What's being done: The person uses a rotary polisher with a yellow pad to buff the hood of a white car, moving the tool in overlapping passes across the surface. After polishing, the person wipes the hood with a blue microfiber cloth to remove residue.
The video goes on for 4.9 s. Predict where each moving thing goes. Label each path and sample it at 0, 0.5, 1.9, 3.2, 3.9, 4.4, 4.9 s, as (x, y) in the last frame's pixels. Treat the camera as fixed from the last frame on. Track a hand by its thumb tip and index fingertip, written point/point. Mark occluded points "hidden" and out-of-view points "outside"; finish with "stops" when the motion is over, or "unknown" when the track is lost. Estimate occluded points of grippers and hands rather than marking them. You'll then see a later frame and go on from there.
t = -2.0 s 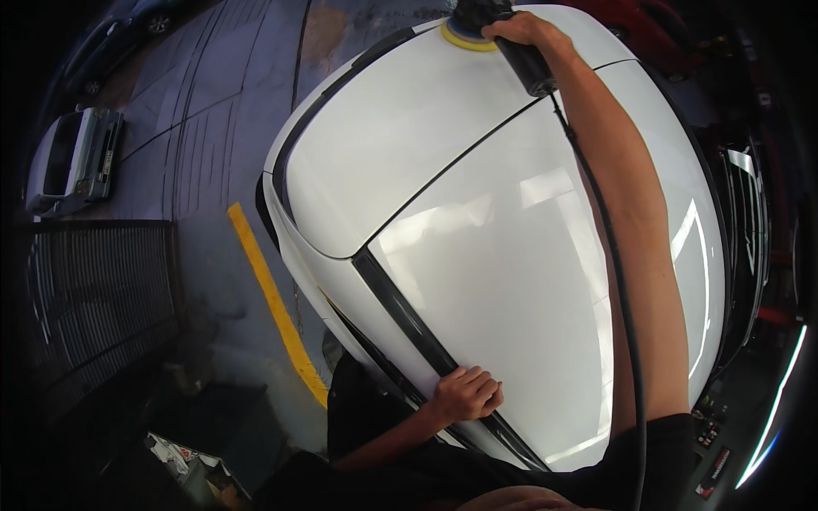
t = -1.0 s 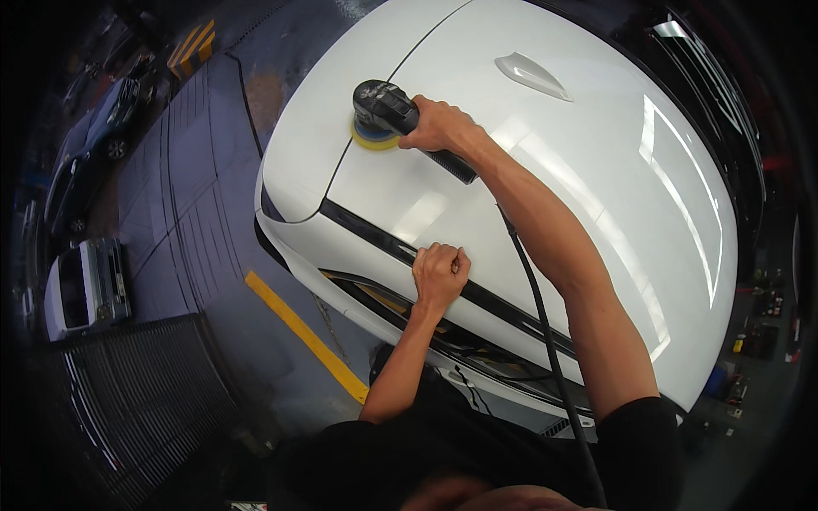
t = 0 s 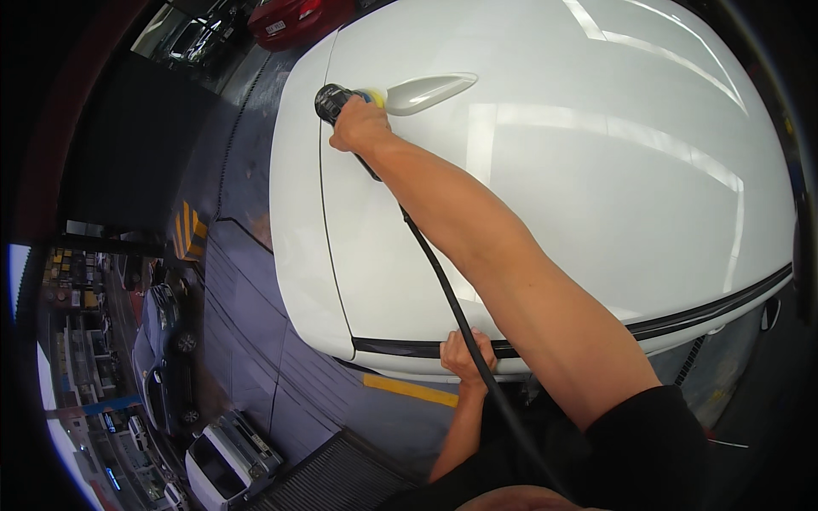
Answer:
black corded rotary polisher with yellow pad: (350, 121) (341, 122) (465, 137) (502, 103) (526, 93) (553, 85) (581, 81)
left hand: (473, 330)/(474, 344) (477, 329)/(478, 344) (425, 119)/(393, 113) (495, 50)/(462, 33) (515, 35)/(484, 20) (542, 26)/(514, 12) (576, 28)/(547, 6)
right hand: (339, 142)/(364, 110) (334, 140)/(354, 110) (454, 157)/(473, 119) (525, 127)/(522, 101) (564, 121)/(550, 91) (593, 115)/(579, 88) (619, 112)/(606, 89)

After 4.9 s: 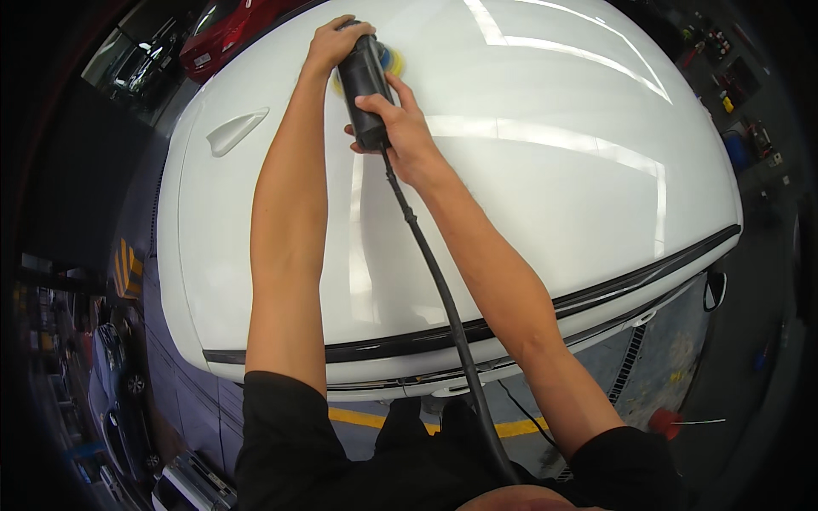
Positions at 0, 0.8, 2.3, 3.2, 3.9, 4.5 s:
black corded rotary polisher with yellow pad: (366, 83) (395, 75) (374, 109) (418, 114) (374, 177) (483, 186)
left hand: (372, 31)/(355, 19) (399, 25)/(388, 13) (314, 101)/(294, 89) (305, 285)/(295, 279) (304, 280)/(292, 273) (305, 277)/(291, 269)
right hand: (361, 100)/(386, 82) (382, 92)/(377, 104) (361, 108)/(355, 121) (414, 110)/(397, 125) (381, 185)/(372, 189) (483, 191)/(459, 194)

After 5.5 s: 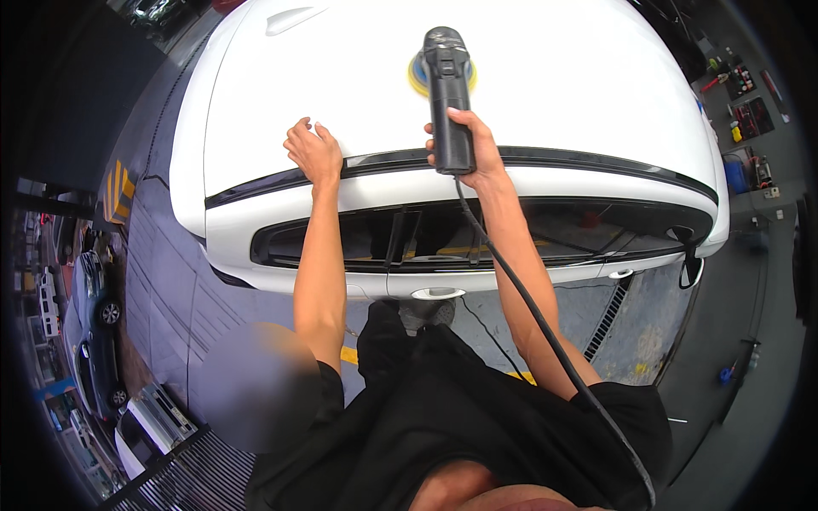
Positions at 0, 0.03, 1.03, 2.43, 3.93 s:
black corded rotary polisher with yellow pad: (447, 96) (456, 98) (515, 152) (336, 170) (256, 190)
left hand: (320, 125)/(308, 121) (320, 125)/(308, 120) (354, 92)/(340, 80) (317, 103)/(317, 97) (230, 136)/(235, 132)
right hand: (454, 110)/(437, 117) (464, 110)/(445, 116) (523, 175)/(495, 160) (336, 192)/(333, 203) (249, 218)/(254, 216)

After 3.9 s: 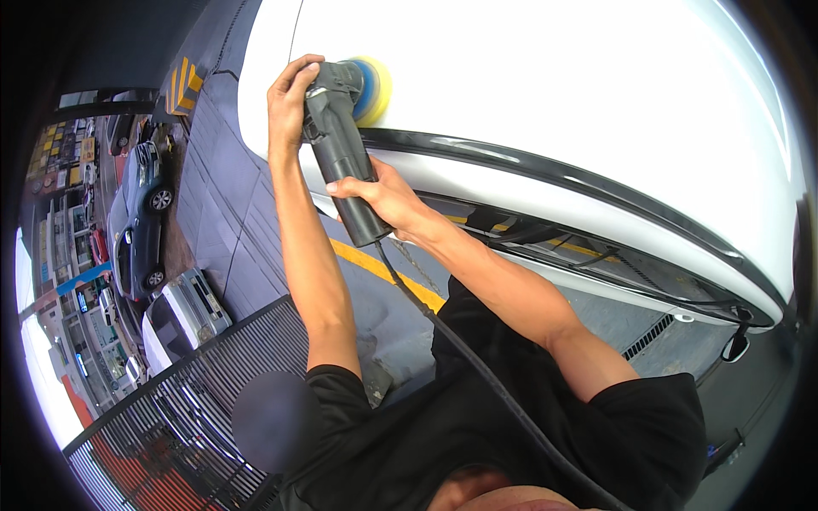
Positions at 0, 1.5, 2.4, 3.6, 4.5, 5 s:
black corded rotary polisher with yellow pad: (343, 143) (662, 215) (547, 157) (319, 98) (670, 130) (598, 69)
left hand: (312, 66)/(320, 61) (705, 145)/(698, 124) (575, 54)/(569, 43) (304, 26)/(313, 22) (705, 69)/(694, 54) (625, 2)/outside
right hand: (329, 188)/(335, 173) (661, 258)/(632, 237) (543, 196)/(516, 188) (306, 125)/(320, 124) (681, 161)/(648, 141) (603, 89)/(570, 86)

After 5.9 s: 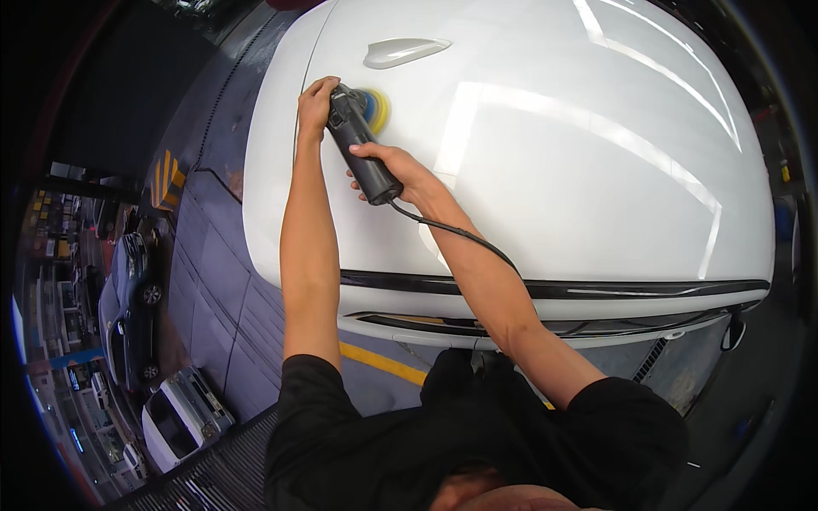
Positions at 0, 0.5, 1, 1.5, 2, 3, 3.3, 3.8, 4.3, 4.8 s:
black corded rotary polisher with yellow pad: (360, 138) (430, 93) (462, 80) (476, 77) (471, 72) (300, 80) (218, 108) (185, 142) (165, 163) (163, 135)
left hand: (335, 80)/(340, 79) (418, 28)/(420, 29) (466, 9)/(469, 12) (506, 1)/(507, 3) outside outside (226, 19)/(237, 18) (170, 96)/(179, 95) (145, 141)/(153, 141) (148, 118)/(155, 120)
right hand: (354, 147)/(353, 160) (424, 92)/(416, 105) (456, 76)/(444, 88) (466, 69)/(453, 86) (454, 44)/(440, 83) (289, 30)/(304, 107) (199, 76)/(224, 130) (158, 128)/(188, 152) (135, 161)/(166, 171) (131, 131)/(157, 145)

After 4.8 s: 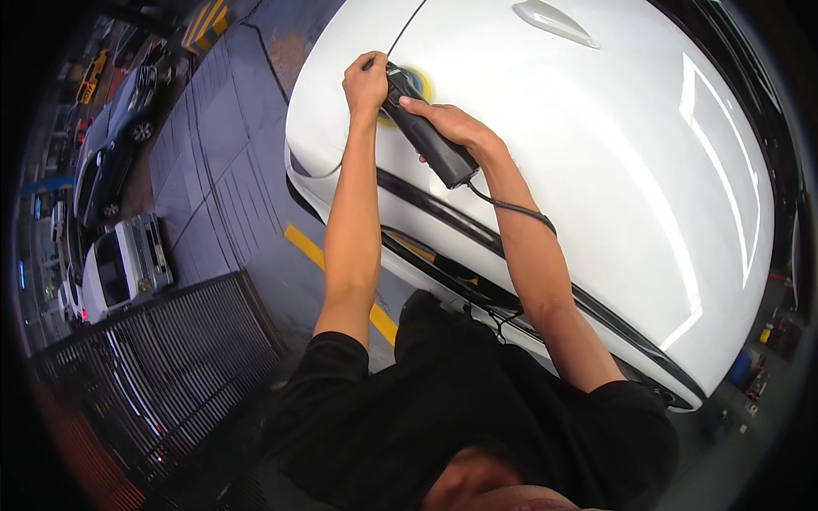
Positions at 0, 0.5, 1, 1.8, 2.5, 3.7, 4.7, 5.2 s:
black corded rotary polisher with yellow pad: (422, 120) (451, 54) (459, 63) (481, 78) (550, 80) (534, 77) (589, 251) hidden
left hand: (381, 57)/(380, 58) outside outside outside (576, 6)/(573, 7) (395, 87)/(383, 89) (361, 27)/(352, 44) unknown
right hand: (400, 101)/(416, 133) (438, 22)/(444, 58) (450, 34)/(450, 60) (472, 42)/(470, 86) (556, 38)/(538, 85) (535, 63)/(519, 118) (660, 119)/(605, 155) unknown

